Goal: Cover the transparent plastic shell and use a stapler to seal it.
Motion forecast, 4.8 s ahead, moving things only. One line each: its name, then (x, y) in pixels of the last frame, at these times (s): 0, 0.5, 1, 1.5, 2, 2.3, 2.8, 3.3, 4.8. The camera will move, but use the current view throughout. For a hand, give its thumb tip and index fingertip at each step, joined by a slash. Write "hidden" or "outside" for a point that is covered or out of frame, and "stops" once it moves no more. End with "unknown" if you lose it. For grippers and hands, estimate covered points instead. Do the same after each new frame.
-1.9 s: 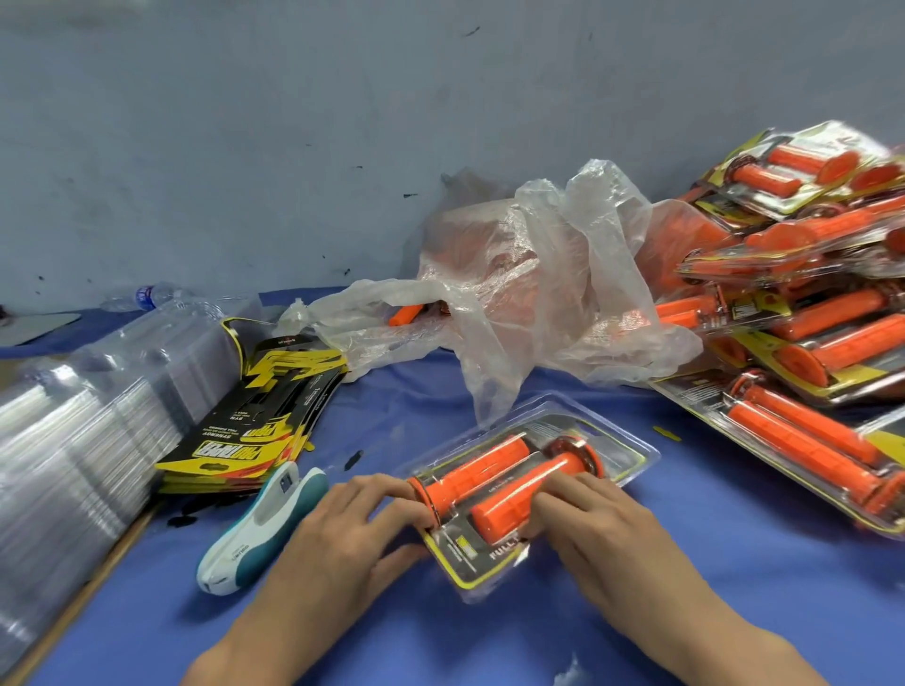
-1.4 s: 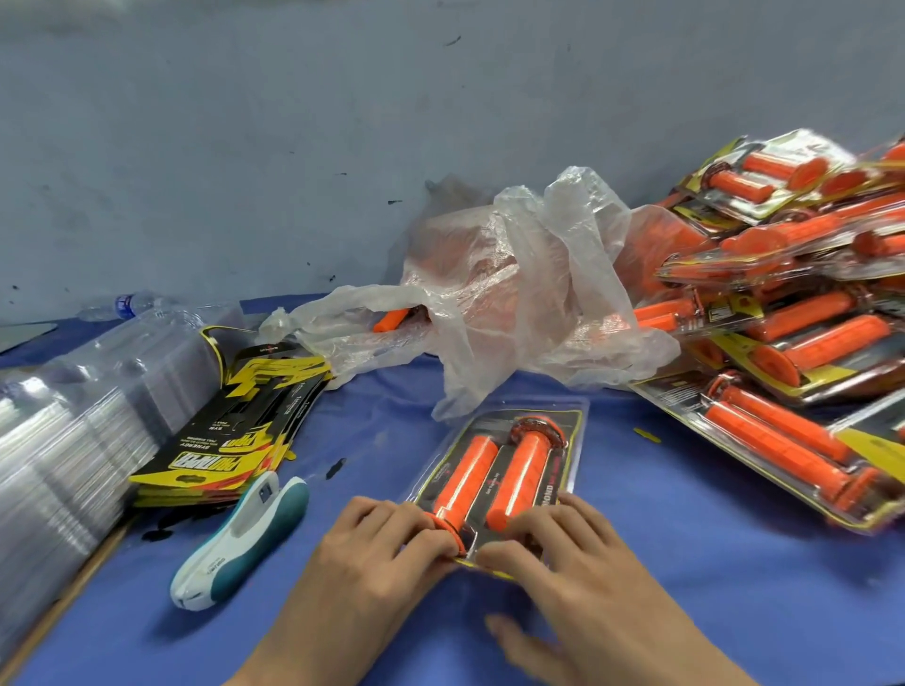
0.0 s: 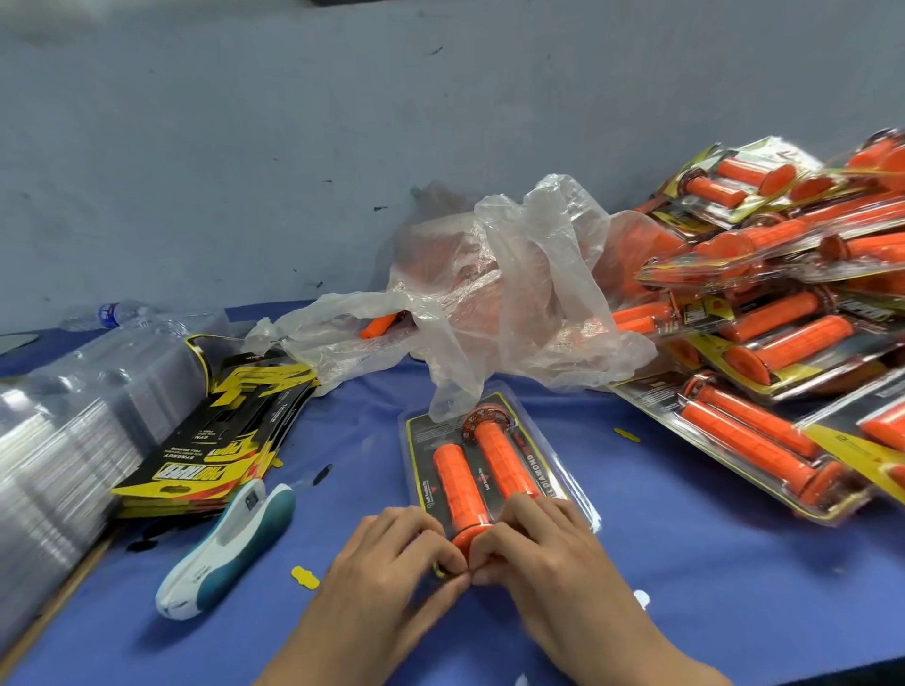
blister pack of orange grips: (488, 481) (438, 499) (466, 481) (461, 484) (458, 482) (457, 483) (458, 475) (462, 478) (477, 477)
teal and white stapler: (226, 549) (226, 549) (226, 549) (226, 549) (226, 549) (265, 512) (382, 612) (417, 575) (391, 603)
left hand: (468, 575)/(454, 570) (477, 548)/(465, 562) (416, 530)/(410, 540) (424, 532)/(431, 532) (307, 490)/(277, 483) (279, 538)/(237, 504) (418, 535)/(428, 609) (445, 503)/(469, 547) (423, 520)/(448, 586)
right hand: (474, 553)/(479, 558) (495, 566)/(520, 562) (574, 550)/(573, 516) (515, 532)/(515, 535) (491, 533)/(495, 540) (490, 536)/(488, 539) (487, 527)/(484, 529) (491, 530)/(485, 530) (473, 544)/(457, 520)

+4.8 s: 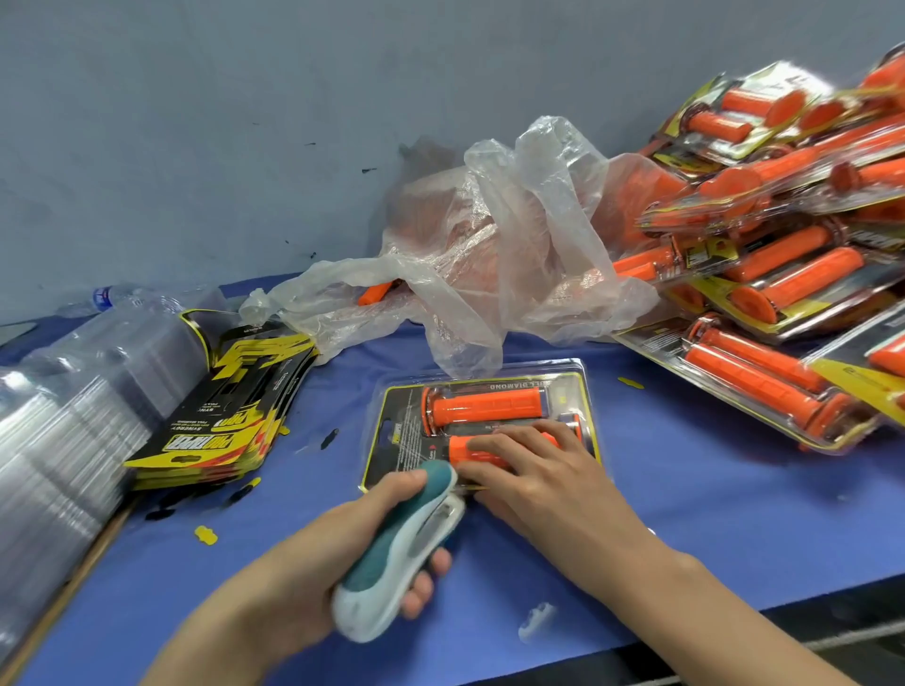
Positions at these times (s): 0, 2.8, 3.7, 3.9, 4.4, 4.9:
blister pack of orange grips: (481, 430) (530, 487) (513, 449) (499, 445) (455, 439) (432, 435)
teal and white stapler: (400, 549) (371, 520) (386, 485) (363, 476) (329, 457) (442, 538)
left hand: (428, 471)/(457, 532) (379, 461)/(422, 461) (405, 441)/(417, 453) (366, 430)/(396, 458) (316, 408)/(361, 438) (487, 513)/(490, 558)
right hand: (480, 493)/(463, 472) (559, 423)/(530, 413) (478, 508)/(467, 505) (480, 481)/(503, 486) (552, 484)/(557, 494) (547, 492)/(527, 492)

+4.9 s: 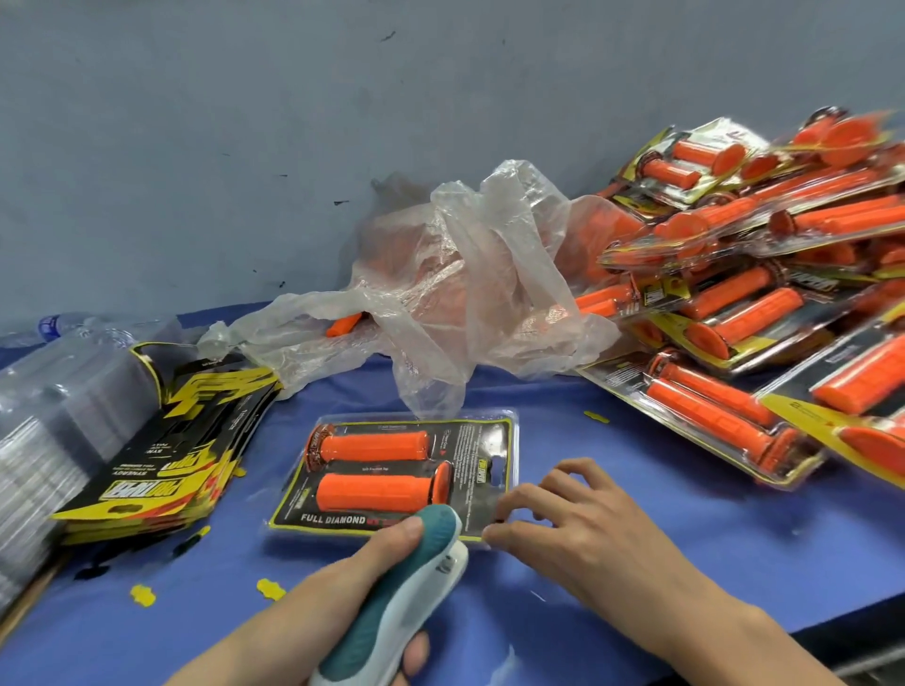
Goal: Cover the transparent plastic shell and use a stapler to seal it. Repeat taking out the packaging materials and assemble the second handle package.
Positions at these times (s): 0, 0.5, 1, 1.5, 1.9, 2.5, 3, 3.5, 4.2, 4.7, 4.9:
blister pack of orange grips: (399, 474) (394, 476) (400, 474) (398, 470) (400, 423) (872, 17) (860, 61) stops
teal and white stapler: (396, 601) (415, 580) (410, 594) (375, 599) (230, 542) stops
translucent plastic bag of grips: (532, 274) (532, 274) (532, 274) (532, 274) (532, 274) (532, 274) (532, 274) (540, 195) (587, 153) (649, 148) (661, 124)
left hand: (448, 567)/(452, 614) (433, 498)/(462, 511) (441, 533)/(447, 582) (484, 521)/(491, 477) (325, 482)/(270, 419) outside/(812, 64) (466, 255)/(497, 214) (524, 17)/(516, 44) outside/(546, 21) (548, 169)/(542, 164) (512, 72)/(523, 71)
right hand: (514, 537)/(492, 538) (488, 538)/(476, 547) (468, 550)/(442, 502) (482, 537)/(454, 498) (482, 396)/(474, 400) outside (592, 317)/(589, 291) (551, 144)/(581, 141) (652, 91)/(625, 113) outside (562, 156)/(543, 145)

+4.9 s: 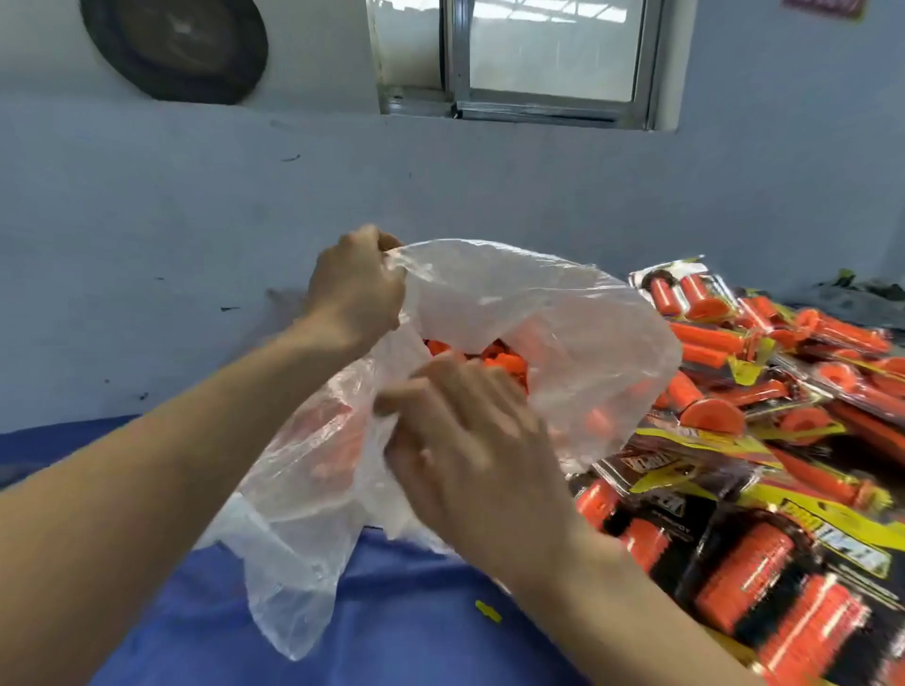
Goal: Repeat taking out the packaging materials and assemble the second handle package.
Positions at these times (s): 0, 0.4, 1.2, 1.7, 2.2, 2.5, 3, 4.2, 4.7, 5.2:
translucent plastic bag of grips: (523, 361) (529, 390) (495, 420) stops
orange handlebar grip: hidden hidden hidden (482, 492) (445, 466) (442, 485) stops
orange handlebar grip: hidden hidden hidden hidden (471, 471) (464, 494) stops
left hand: (386, 263)/(400, 257) (395, 321)/(413, 314) (262, 430)/(287, 433) (57, 511)/(79, 529) outside outside outside outside outside outside
right hand: (418, 401)/(396, 388) (446, 398)/(466, 393) (478, 429)/(491, 403) (463, 494)/(428, 473) (378, 551)/(374, 548) outside unknown

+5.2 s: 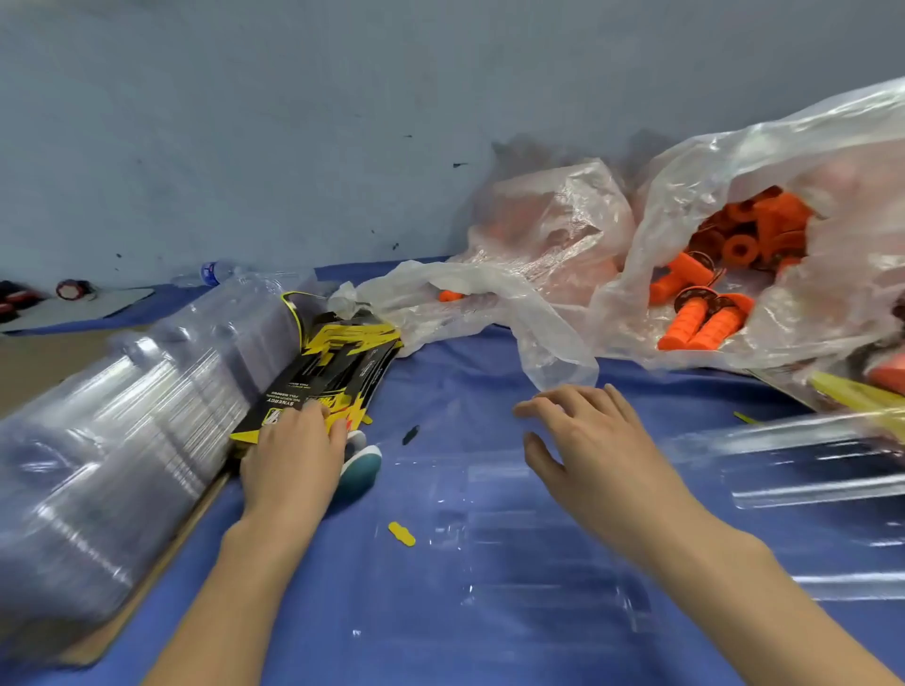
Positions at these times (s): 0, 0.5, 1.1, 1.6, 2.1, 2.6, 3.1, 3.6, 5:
clear plastic clamshell: (636, 545) (636, 545) (636, 545) (636, 545) (697, 528) (687, 525) (685, 524) (690, 522) (689, 517)
black and yellow insert card: (314, 385) (286, 286) (433, 517) (503, 535) (510, 543) (515, 539) (502, 538) (506, 532) (511, 534)
left hand: (334, 413)/(319, 420) (208, 291)/(223, 296) (351, 424)/(353, 445) (414, 435)/(414, 456) (433, 481)/(437, 477) (439, 509)/(437, 492) (611, 649)/(622, 617) (571, 620)/(577, 592) (386, 495)/(402, 477)
right hand: (529, 425)/(510, 396) (525, 373)/(527, 311) (656, 423)/(625, 365) (631, 443)/(605, 435) (623, 459)/(611, 461) (617, 458)/(608, 458) (608, 460)/(601, 447) (621, 459)/(606, 446) (628, 444)/(613, 450)

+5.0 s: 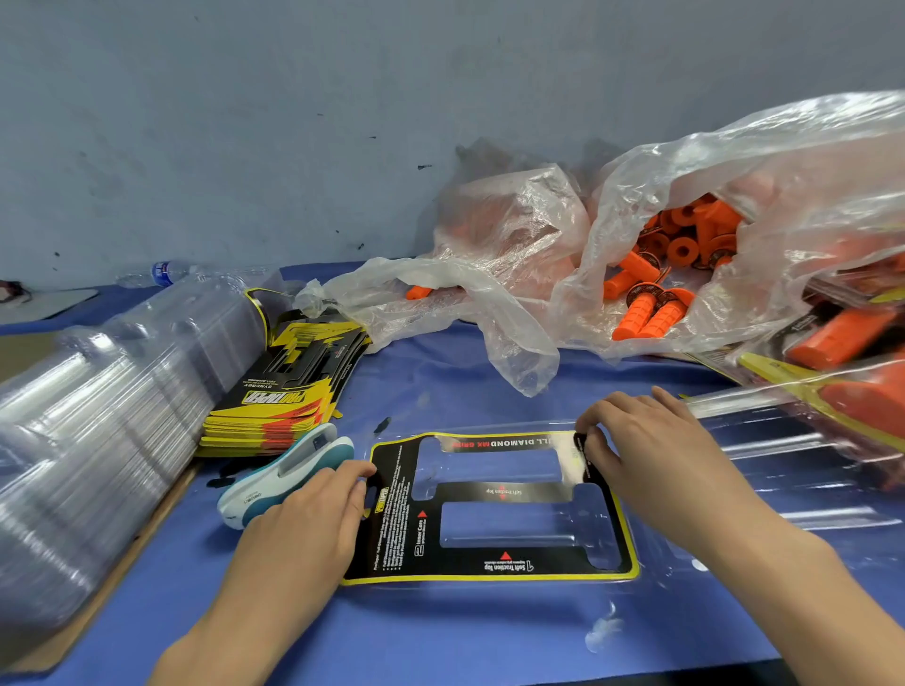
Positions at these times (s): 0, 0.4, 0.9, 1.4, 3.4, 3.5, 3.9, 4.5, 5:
orange handlebar grip: (635, 314) (635, 314) (635, 314) (635, 314) hidden (672, 286) (712, 294) (552, 379) (478, 471)
left hand: (361, 480)/(376, 463) (387, 446)/(398, 428) (434, 457)/(433, 446) (422, 451)/(436, 436) unknown
right hand: (589, 422)/(576, 428) (586, 421)/(570, 430) (584, 426)/(570, 430) (586, 422)/(573, 429) (744, 264)/(723, 236) (757, 262)/(738, 233) (713, 253)/(722, 226) (513, 348)/(490, 348) (477, 380)/(454, 377)

